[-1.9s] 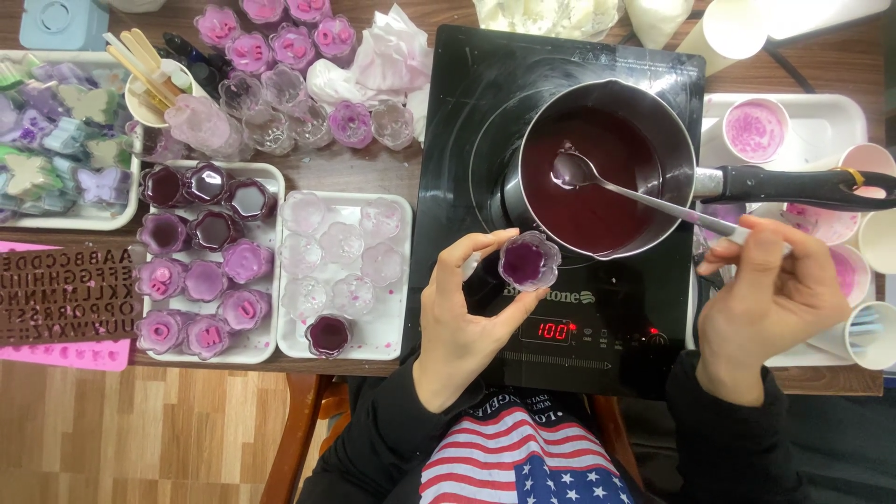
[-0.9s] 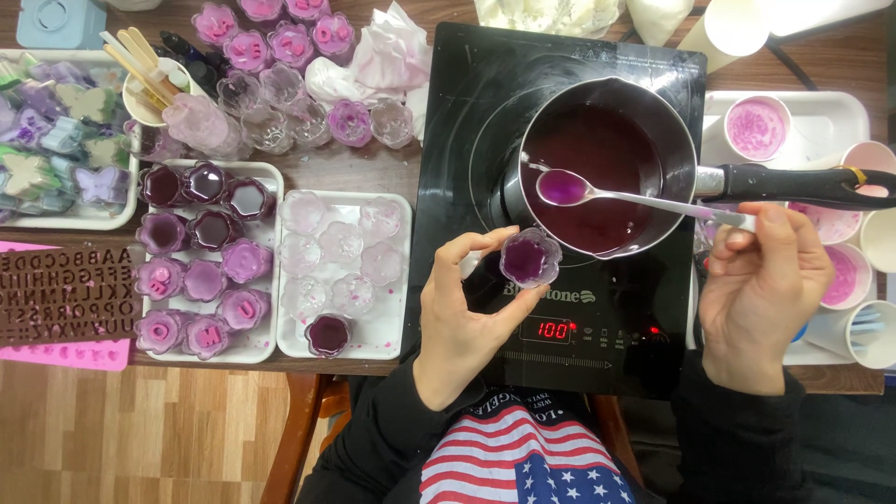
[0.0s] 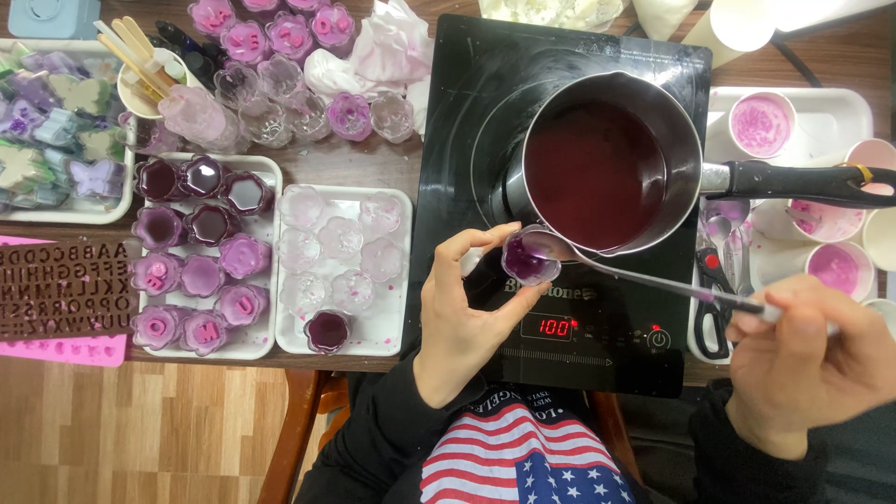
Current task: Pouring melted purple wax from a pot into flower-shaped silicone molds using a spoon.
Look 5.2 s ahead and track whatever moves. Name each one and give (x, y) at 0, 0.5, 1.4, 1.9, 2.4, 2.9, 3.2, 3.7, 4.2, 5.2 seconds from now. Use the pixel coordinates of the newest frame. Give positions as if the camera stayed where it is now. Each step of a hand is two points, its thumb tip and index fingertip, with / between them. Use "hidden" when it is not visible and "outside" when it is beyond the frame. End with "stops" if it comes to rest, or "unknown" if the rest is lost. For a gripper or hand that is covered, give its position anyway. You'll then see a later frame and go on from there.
long metal spoon: (650, 280) (676, 238) (632, 207) (656, 210) (643, 260) (639, 290) (658, 218) (650, 210) (631, 206) (645, 258)
right hand: (806, 297)/(780, 298) (838, 263)/(799, 280) (742, 222)/(717, 229) (785, 232)/(766, 249) (778, 264)/(753, 276) (781, 341)/(776, 314) (811, 259)/(778, 265) (732, 220)/(714, 221) (738, 214)/(716, 223) (780, 263)/(758, 275)

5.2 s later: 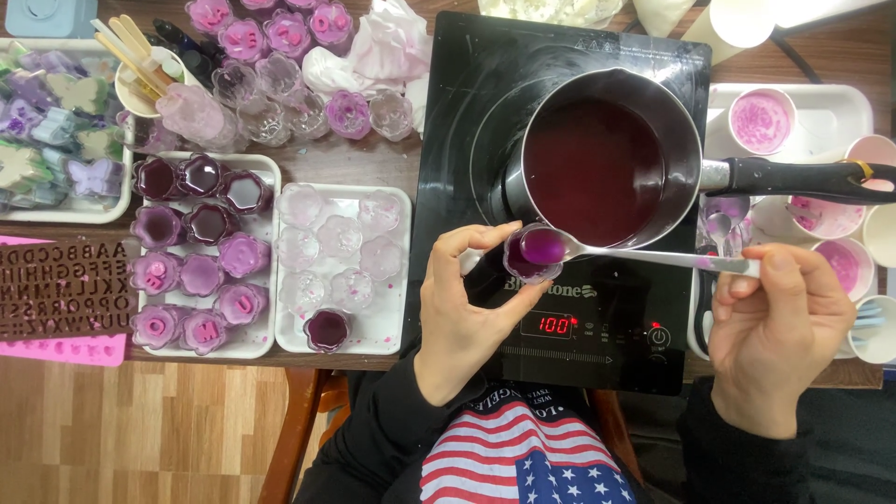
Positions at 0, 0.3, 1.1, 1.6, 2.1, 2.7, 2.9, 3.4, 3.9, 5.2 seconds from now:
long metal spoon: (644, 256) (650, 277) (664, 207) (627, 210) (637, 201) (644, 245) (639, 261) (647, 277) (656, 198) (646, 237)
right hand: (779, 260)/(757, 272) (784, 278)/(759, 293) (770, 228)/(748, 230) (725, 213)/(703, 221) (757, 217)/(731, 225) (778, 255)/(756, 267) (771, 264)/(747, 275) (797, 320)/(777, 306) (755, 225)/(738, 224) (779, 248)/(759, 259)

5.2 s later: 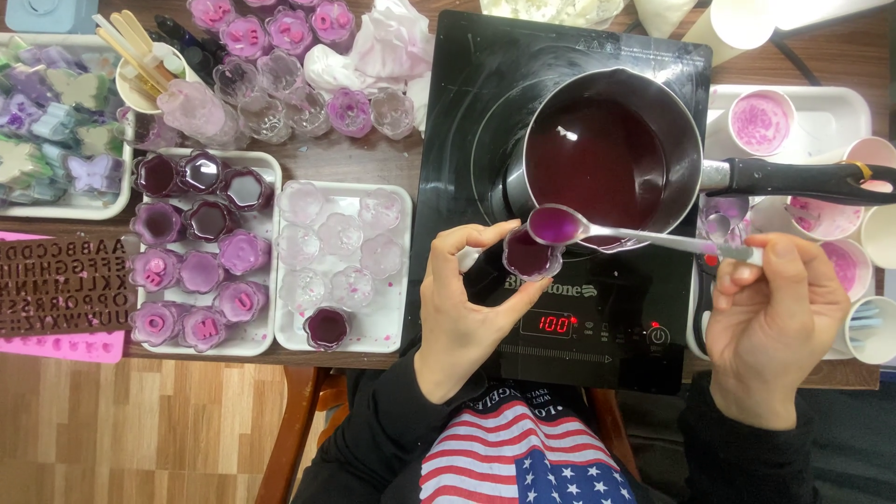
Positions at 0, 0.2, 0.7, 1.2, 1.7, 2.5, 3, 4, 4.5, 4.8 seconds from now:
long metal spoon: (647, 237) (640, 257) (644, 279) (662, 200) (633, 214) (649, 212) (646, 265) (650, 211) (630, 200) (637, 199)
right hand: (781, 249)/(761, 260) (772, 260)/(749, 275) (781, 308)/(767, 289) (792, 236)/(764, 244) (720, 215)/(701, 222) (783, 233)/(761, 247) (780, 267)/(747, 274) (738, 229)/(721, 226) (741, 210)/(718, 219) (755, 222)/(739, 234)

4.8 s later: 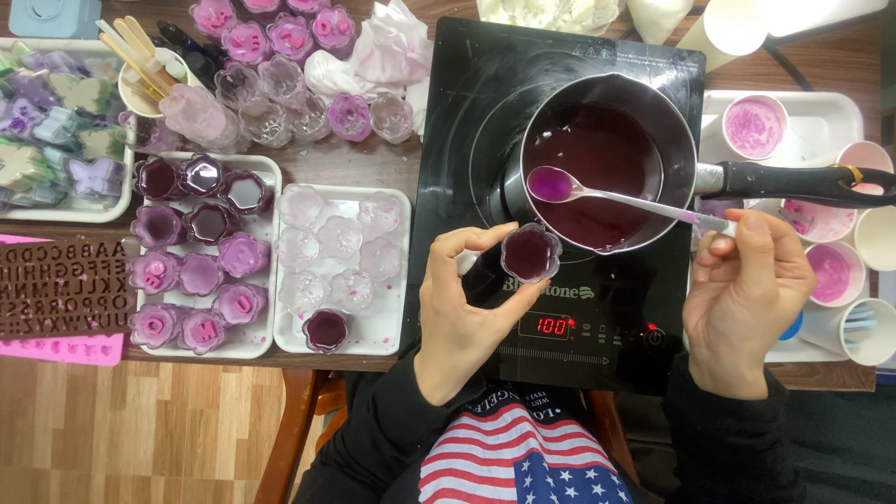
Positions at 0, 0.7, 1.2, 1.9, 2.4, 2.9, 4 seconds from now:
long metal spoon: (634, 202) (643, 260) (638, 295) (653, 208) (629, 201) (648, 204) (643, 280)
right hand: (751, 224)/(735, 236) (774, 266)/(752, 277) (773, 346)/(766, 329) (747, 229)/(732, 230) (737, 213)/(716, 219) (770, 224)/(754, 239) (798, 323)/(781, 312)

